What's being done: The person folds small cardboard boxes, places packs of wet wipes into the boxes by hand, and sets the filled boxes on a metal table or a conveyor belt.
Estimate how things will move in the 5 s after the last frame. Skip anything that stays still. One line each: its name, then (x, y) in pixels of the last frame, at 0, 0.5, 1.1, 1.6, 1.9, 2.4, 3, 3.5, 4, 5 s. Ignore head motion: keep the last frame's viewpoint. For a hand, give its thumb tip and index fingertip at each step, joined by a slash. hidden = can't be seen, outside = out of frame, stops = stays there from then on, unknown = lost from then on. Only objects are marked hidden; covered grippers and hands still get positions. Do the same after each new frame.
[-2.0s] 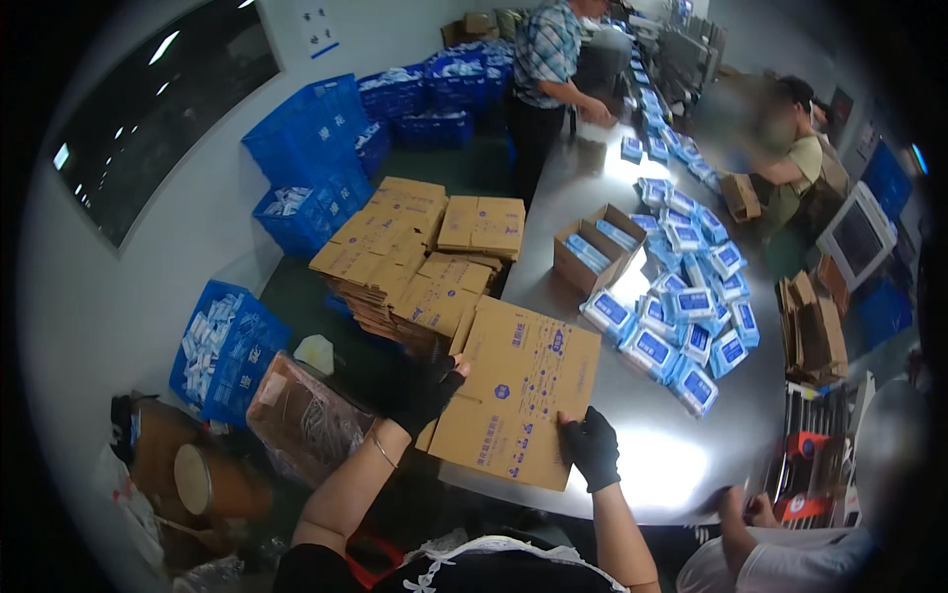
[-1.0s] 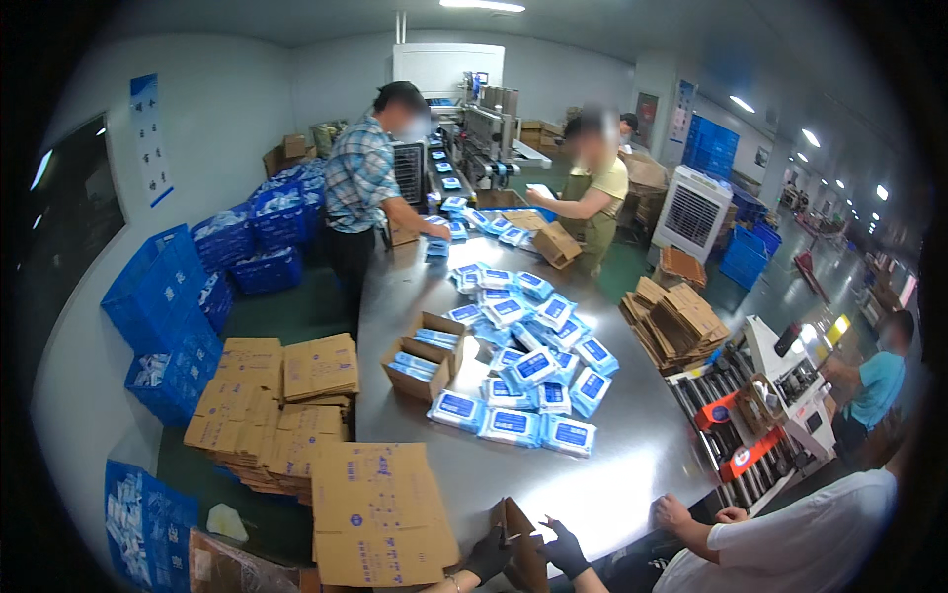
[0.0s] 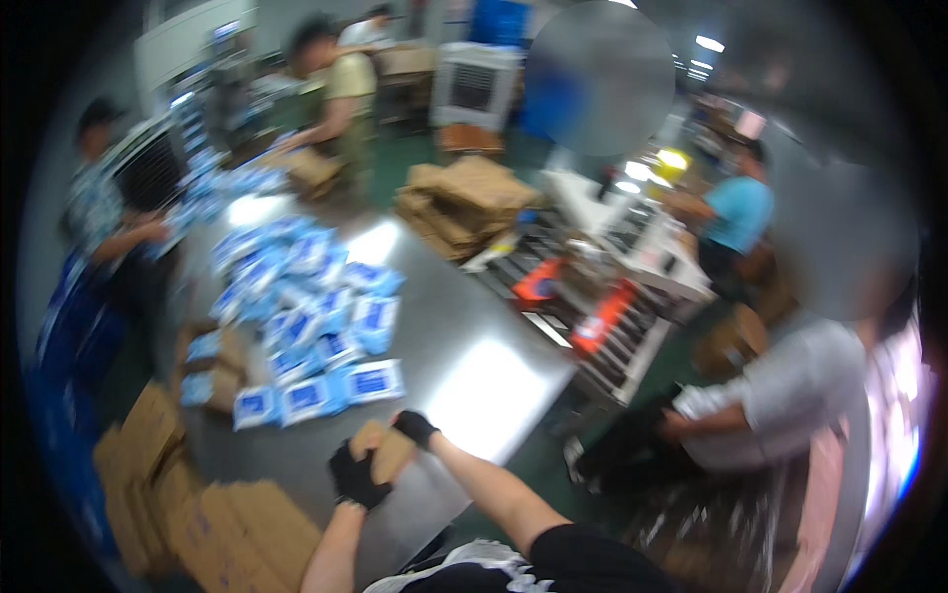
small cardboard box: (382, 451) (391, 433) (402, 475) (405, 474) (411, 474) (414, 446) (467, 425) (479, 396) (468, 353) (468, 353)
small cardboard box: hidden hidden hidden hidden hidden hidden hidden (226, 555) (236, 559) (409, 457)
pair of blue wet wipe packs: (370, 381) (370, 381) (367, 389) (391, 364) (376, 318) (413, 342) (459, 401) (462, 376) (465, 353) (465, 353)
left hand: (395, 481)/(377, 441) (333, 468)/(381, 451) (385, 485)/(377, 482) (397, 479)/(385, 475) (400, 481)/(385, 478) (400, 452)/(375, 433) (427, 418)/(451, 399) (439, 517)/(429, 489) outside (386, 478)/(371, 461)
right hand: (396, 424)/(394, 423) (390, 455)/(390, 443) (372, 401)/(376, 375) (386, 355)/(398, 352) (373, 311)/(385, 309) (423, 349)/(420, 332) (441, 414)/(460, 388) (475, 388)/(482, 369) (303, 498)/(302, 500) (427, 438)/(420, 406)

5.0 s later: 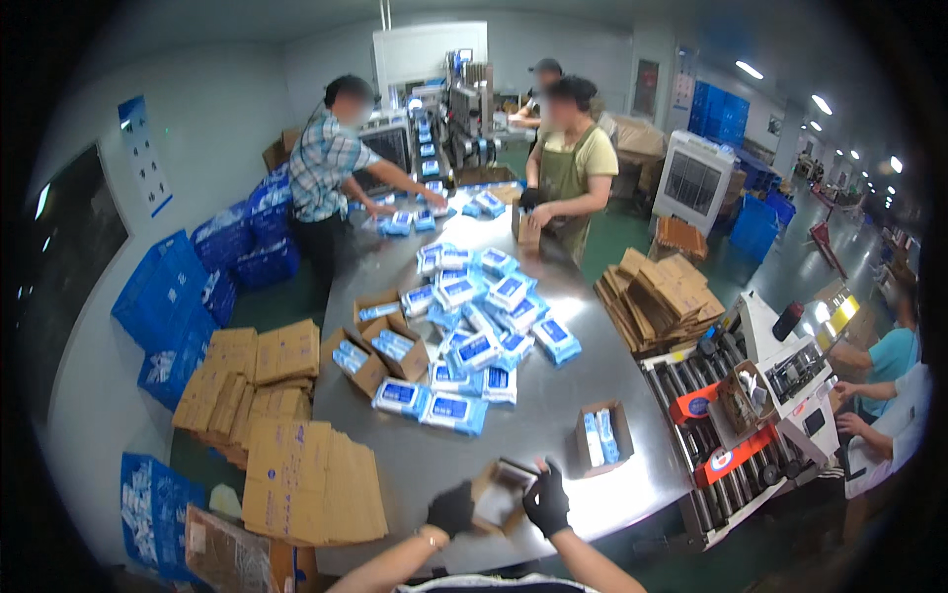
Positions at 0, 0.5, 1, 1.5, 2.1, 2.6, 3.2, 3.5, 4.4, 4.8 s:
small cardboard box: (504, 497) (494, 481) (461, 485) (457, 513) (446, 504) (462, 508) (457, 500) (458, 493) (466, 510) (466, 501)
pair of blue wet wipe packs: (453, 411) (453, 411) (453, 411) (449, 418) (402, 417) (478, 439) (461, 476) (468, 463) (471, 507) hidden
left hand: (474, 503)/(471, 484) (505, 499)/(499, 465) (423, 503)/(433, 504) (443, 518)/(434, 502) (432, 504)/(420, 485) (457, 501)/(444, 481) (452, 484)/(457, 474) (479, 507)/(467, 484) (460, 518)/(454, 517) (467, 517)/(454, 496)
right hand: (529, 488)/(540, 460) (512, 459)/(512, 460) (463, 522)/(467, 517) (451, 432)/(459, 405) (396, 420)/(404, 407) (486, 445)/(493, 436) (444, 485)/(469, 477) (454, 480)/(475, 471) (480, 502)/(499, 503) (457, 508)/(459, 501)

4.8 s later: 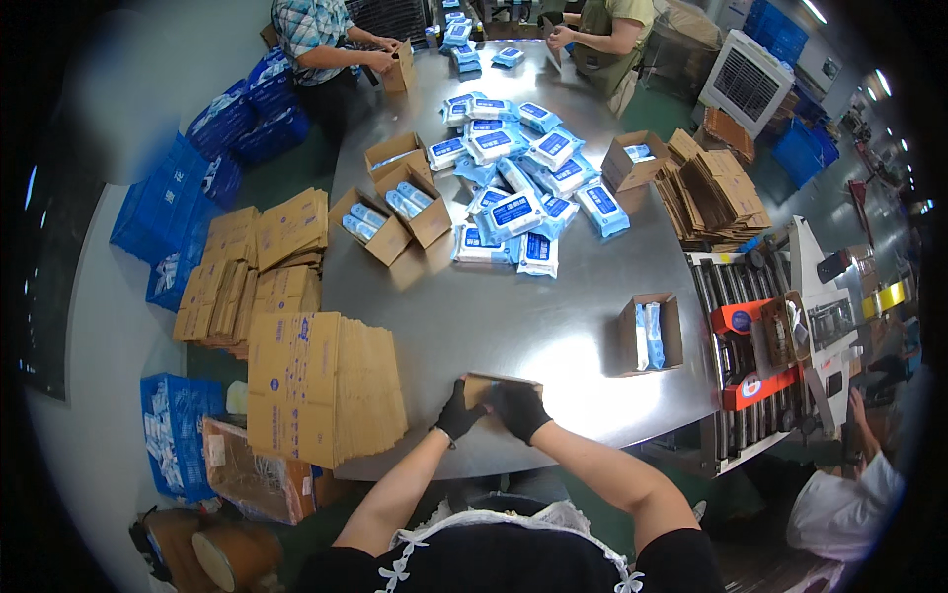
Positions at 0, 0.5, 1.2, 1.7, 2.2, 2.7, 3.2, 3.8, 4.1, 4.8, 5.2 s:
small cardboard box: (650, 335) (650, 335) (660, 370) (662, 351) (746, 352) hidden hidden hidden hidden hidden hidden
small cardboard box: (498, 397) (648, 429) (746, 353) hidden hidden hidden hidden hidden hidden hidden hidden
small cardboard box: hidden hidden hidden hidden hidden (312, 388) (294, 387) (316, 387) (359, 371) (631, 372) (630, 353)
pair of blue wet wipe packs: (649, 335) (649, 335) (662, 366) hidden hidden hidden hidden hidden hidden hidden hidden
left hand: (495, 412)/(482, 386) (578, 416)/(572, 382) (644, 383)/(635, 358) (650, 394)/(655, 348) (726, 378)/(736, 363) (491, 367)/(459, 354) (244, 395)/(252, 402) (266, 413)/(271, 414) (371, 350)/(369, 344) (607, 364)/(597, 363) (593, 338)/(587, 335)
right hand: (488, 407)/(490, 397) (595, 448)/(591, 424) (675, 402)/(678, 381) (661, 363)/(673, 341) (720, 346)/(719, 339) (647, 400)/(652, 402) (325, 394)/(349, 383) (367, 393)/(383, 391) (389, 371)/(400, 368) (611, 391)/(608, 388) (626, 367)/(622, 349)

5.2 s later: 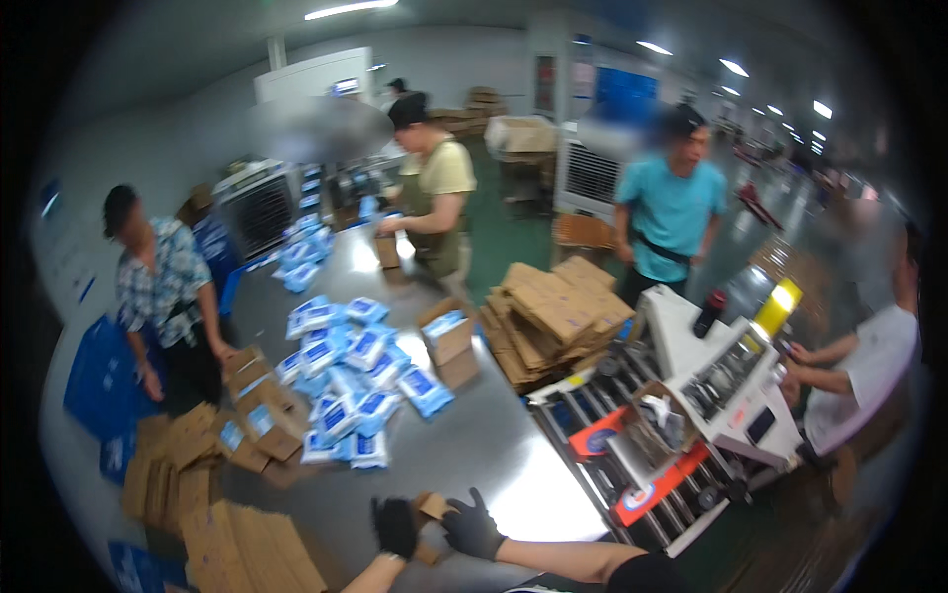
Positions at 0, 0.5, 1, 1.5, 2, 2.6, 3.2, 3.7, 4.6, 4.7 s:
small cardboard box: (431, 525) (432, 525) (388, 533) (397, 549) (399, 550) (419, 547) (470, 542) (511, 540) (548, 511) (551, 513)
pair of blue wet wipe packs: (335, 418) (335, 418) (335, 418) (343, 421) (379, 401) (468, 531) (487, 525) (515, 542) hidden hidden
left hand: (415, 512)/(409, 511) (448, 538)/(442, 511) (366, 548)/(376, 541) (406, 558)/(407, 552) (404, 549)/(402, 548) (444, 531)/(438, 516) (460, 528)/(490, 519) (490, 533)/(474, 530) (528, 538)/(519, 518) (534, 537)/(527, 517)
right hand: (454, 532)/(448, 517) (468, 502)/(471, 503) (397, 559)/(409, 553) (342, 429)/(328, 424) (375, 397)/(384, 398) (469, 543)/(485, 511) (473, 540)/(493, 511) (502, 572)/(499, 562) (489, 524)/(494, 504) (499, 529)/(503, 508)

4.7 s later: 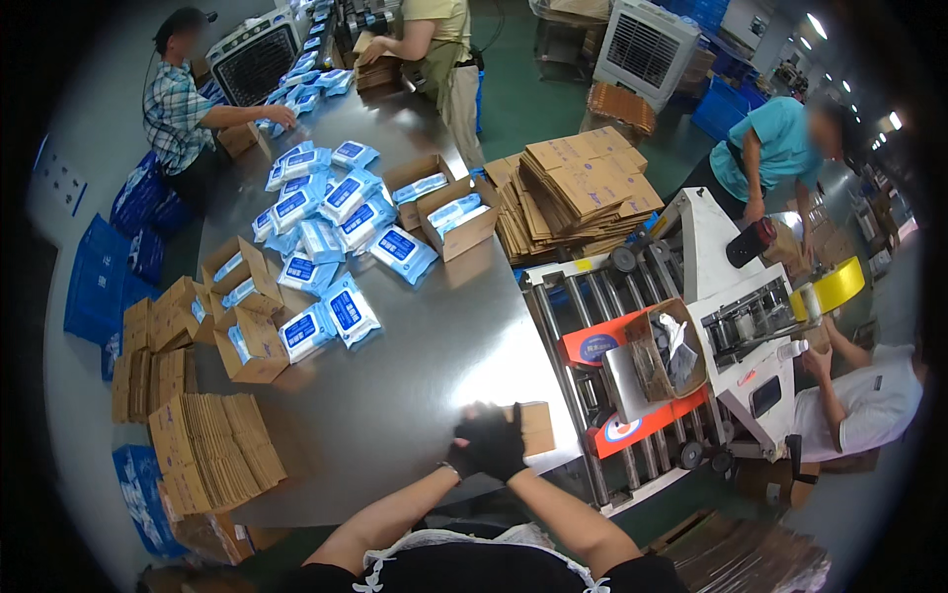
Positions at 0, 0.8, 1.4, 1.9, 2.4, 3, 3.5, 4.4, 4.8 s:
small cardboard box: hidden (193, 448) (147, 458) (395, 426) (428, 418) (366, 428) (359, 466) (371, 456) (427, 431)
pair of blue wet wipe packs: (350, 311) (350, 311) (350, 311) (350, 311) (350, 311) (350, 311) (350, 311) (354, 346) (444, 447)
left hand: (502, 443)/(499, 418) (180, 465)/(169, 460) (181, 439)/(184, 434) (393, 453)/(388, 428) (417, 395)/(420, 373) (343, 456)/(344, 431) (353, 475)/(355, 476) (358, 439)/(364, 442) (424, 424)/(428, 416)
right hand: (462, 433)/(472, 408) (202, 445)/(212, 436) (183, 431)/(203, 365) (391, 430)/(409, 404) (453, 422)/(456, 412) (388, 428)/(403, 416) (323, 416)/(323, 391) (353, 369)/(357, 333) (413, 475)/(451, 434)

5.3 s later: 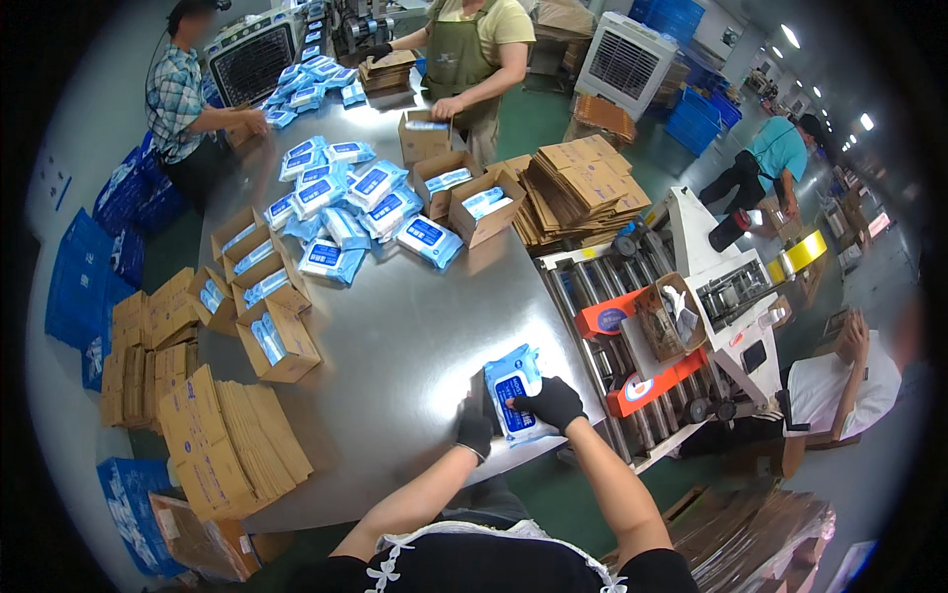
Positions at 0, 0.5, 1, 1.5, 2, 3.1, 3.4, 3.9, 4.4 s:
small cardboard box: (504, 415) (525, 395) (529, 392) (525, 380) (584, 361) (547, 413) (547, 413) hidden hidden
small cardboard box: hidden hidden hidden hidden (203, 448) (387, 426) (441, 404) (425, 394) (400, 400)
left hand: (474, 387)/(491, 377) (513, 399)/(523, 391) (498, 398)/(488, 393) (509, 391)/(483, 377) (390, 438)/(384, 434) (406, 423)/(392, 395) (419, 441)/(402, 402) (433, 422)/(421, 385) (358, 424)/(370, 418)
right hand: (502, 408)/(526, 396) (500, 403)/(522, 376) (535, 418)/(536, 406) (519, 382)/(514, 368) (576, 354)/(571, 345) (421, 444)/(415, 426) (462, 403)/(460, 386) (450, 358)/(448, 357) (395, 432)/(400, 421)

